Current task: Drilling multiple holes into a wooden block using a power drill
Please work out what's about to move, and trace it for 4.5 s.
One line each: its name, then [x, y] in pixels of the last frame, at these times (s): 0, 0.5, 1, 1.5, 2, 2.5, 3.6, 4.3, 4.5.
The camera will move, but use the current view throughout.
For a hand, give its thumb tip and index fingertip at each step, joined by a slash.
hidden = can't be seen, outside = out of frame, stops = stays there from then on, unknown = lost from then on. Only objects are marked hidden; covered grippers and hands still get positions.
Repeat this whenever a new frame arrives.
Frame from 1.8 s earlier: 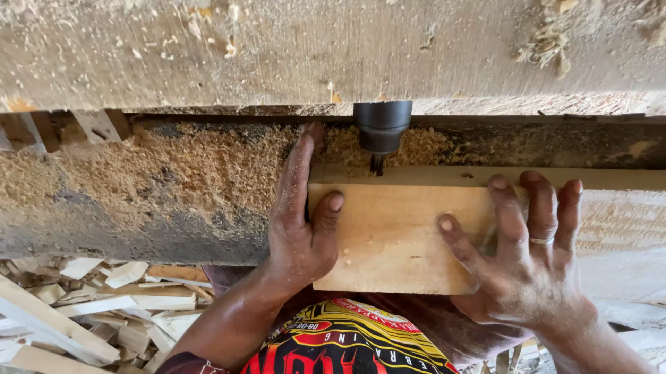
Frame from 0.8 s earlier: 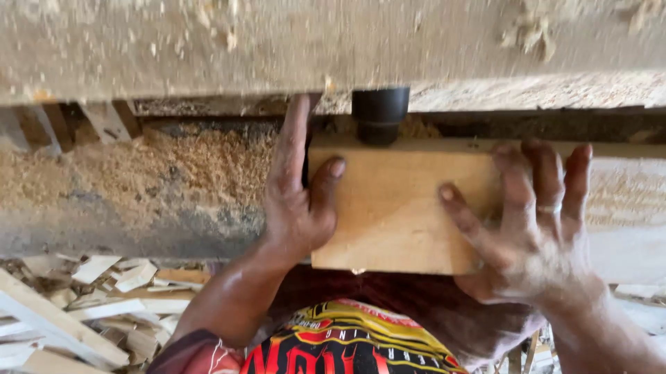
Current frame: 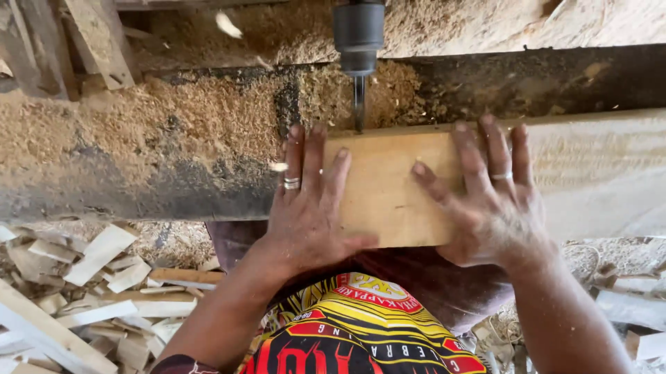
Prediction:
pale wooden plank: [491, 182] [460, 152] [451, 143] [455, 137] [455, 131] [458, 133] [468, 130] [467, 125] [466, 121]
left hand: [372, 240]/[342, 149] [376, 233]/[345, 142] [371, 183]/[312, 120] [365, 178]/[310, 115] [362, 179]/[312, 120] [358, 175]/[311, 118] [361, 172]/[335, 134] [359, 171]/[343, 135] [360, 169]/[345, 134]
right hand: [448, 206]/[413, 161] [405, 212]/[432, 153] [406, 206]/[426, 155] [402, 205]/[424, 149] [409, 193]/[426, 144] [412, 189]/[426, 144] [402, 194]/[426, 135] [400, 191]/[428, 126] [402, 195]/[431, 124]

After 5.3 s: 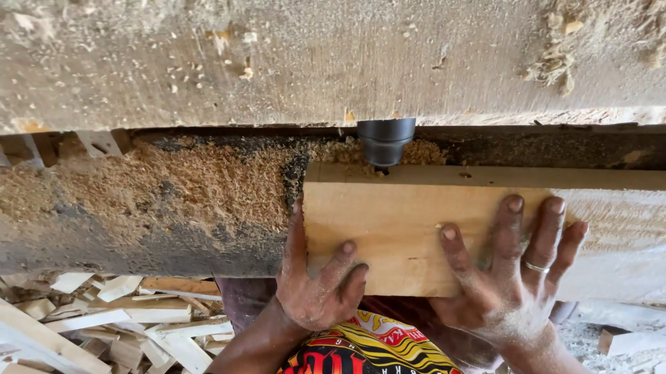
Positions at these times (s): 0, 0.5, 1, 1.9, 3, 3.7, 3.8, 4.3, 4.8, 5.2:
pale wooden plank: [483, 234] [490, 244] [475, 276] [469, 249] [487, 254] [497, 242] [499, 237] [490, 238] [475, 278] [468, 259]
left hand: [360, 263]/[354, 242] [364, 267]/[305, 205] [362, 273]/[326, 232] [340, 250]/[327, 221] [341, 222]/[334, 198] [347, 202]/[328, 155] [349, 196]/[328, 147] [342, 191]/[329, 142] [337, 259]/[327, 241] [335, 247]/[326, 232]
right hand: [405, 280]/[446, 222] [424, 254]/[453, 217] [397, 310]/[428, 265] [410, 287]/[424, 248] [407, 281]/[431, 245] [414, 272]/[442, 233] [420, 271]/[444, 228] [433, 255]/[441, 218] [404, 301]/[418, 267] [403, 297]/[417, 258]

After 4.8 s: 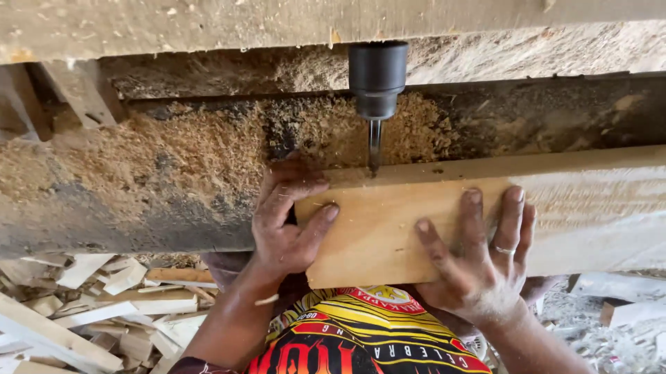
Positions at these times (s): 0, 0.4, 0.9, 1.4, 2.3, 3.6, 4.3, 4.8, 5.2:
pale wooden plank: [479, 219] [471, 202] [473, 198] [482, 203] [489, 193] [490, 170] [480, 224] [474, 211] [472, 206]
left hand: [339, 208]/[327, 190] [336, 197]/[326, 182] [335, 192]/[323, 178] [358, 212]/[309, 152] [360, 192]/[325, 133] [368, 162]/[334, 89] [353, 218]/[331, 181] [345, 216]/[328, 185] [341, 211]/[326, 180]
right hand: [408, 255]/[421, 216] [406, 251]/[419, 208] [408, 248]/[417, 203] [405, 254]/[419, 204] [412, 236]/[428, 191] [424, 212]/[436, 163] [412, 259]/[416, 222] [419, 252]/[412, 222] [422, 251]/[411, 215]

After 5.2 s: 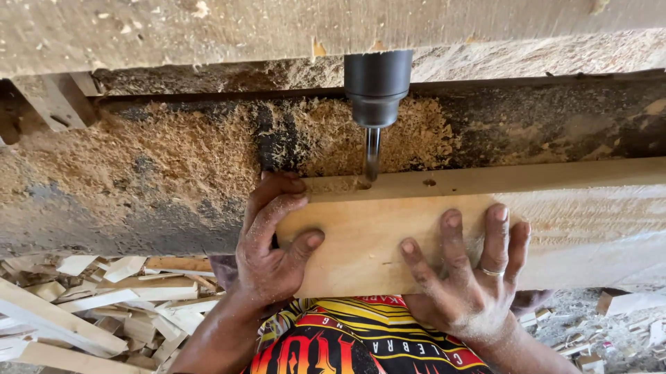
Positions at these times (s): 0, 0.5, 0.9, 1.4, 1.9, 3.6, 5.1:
pale wooden plank: [471, 230] [491, 229] [550, 243] [503, 215] [493, 192] [472, 289] [440, 237]
left hand: [324, 233]/[309, 198] [325, 228]/[306, 195] [326, 221]/[306, 178] [321, 195]/[306, 158] [314, 161]/[301, 116] unknown
right hand: [416, 270]/[404, 235] [417, 271]/[410, 230] [433, 280]/[423, 231] [404, 250]/[419, 211] [422, 230]/[416, 178] [399, 319]/[375, 285] [380, 275]/[374, 241]

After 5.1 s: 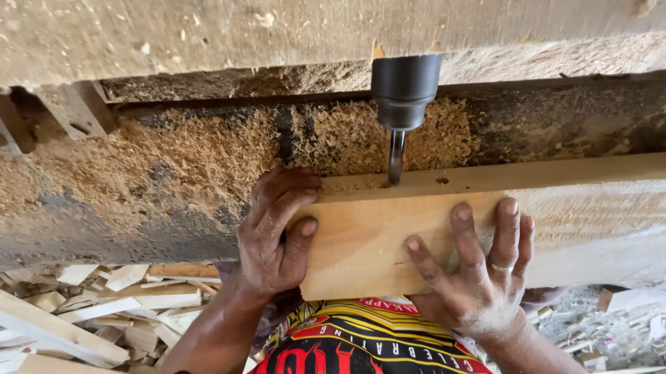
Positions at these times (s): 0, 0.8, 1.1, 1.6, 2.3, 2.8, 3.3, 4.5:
pale wooden plank: [479, 228] [507, 226] [513, 226] [525, 217] [530, 201] [537, 207] [504, 256] [484, 227]
left hand: [321, 222]/[319, 198] [359, 230]/[320, 180] [364, 227]/[326, 176] [365, 215]/[331, 167] [365, 192]/[342, 137] [362, 188]/[339, 126] [368, 327]/[356, 217] [353, 287]/[356, 231]
right hand: [413, 268]/[410, 234] [431, 261]/[414, 227] [438, 257]/[421, 227] [443, 257]/[430, 217] [442, 246]/[433, 201] [442, 253]/[433, 200] [426, 298]/[410, 262] [452, 271]/[488, 229]

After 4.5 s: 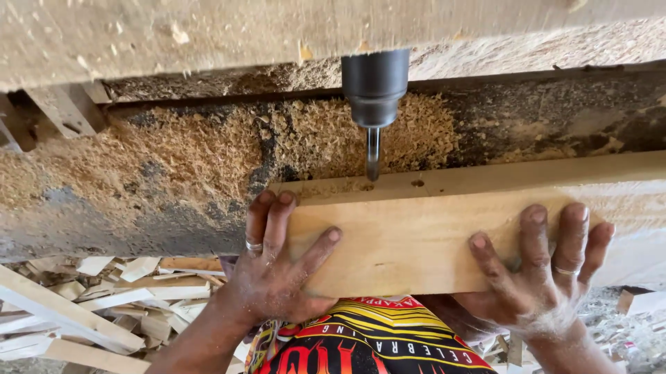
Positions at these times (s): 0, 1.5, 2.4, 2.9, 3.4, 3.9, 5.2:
pale wooden plank: [468, 229] [485, 227] [498, 214] [506, 201] [484, 246] [469, 247] [476, 229]
left hand: [337, 287]/[336, 232] [330, 282]/[334, 218] [333, 270]/[344, 200] [332, 259]/[351, 190] [324, 301]/[333, 223] [332, 304]/[337, 251] [331, 293]/[341, 237]
right hand: [438, 272]/[472, 230] [433, 291]/[477, 223] [437, 277]/[494, 203] [440, 268]/[509, 188] [470, 261]/[480, 233] [428, 291]/[464, 243] [426, 273]/[474, 227]

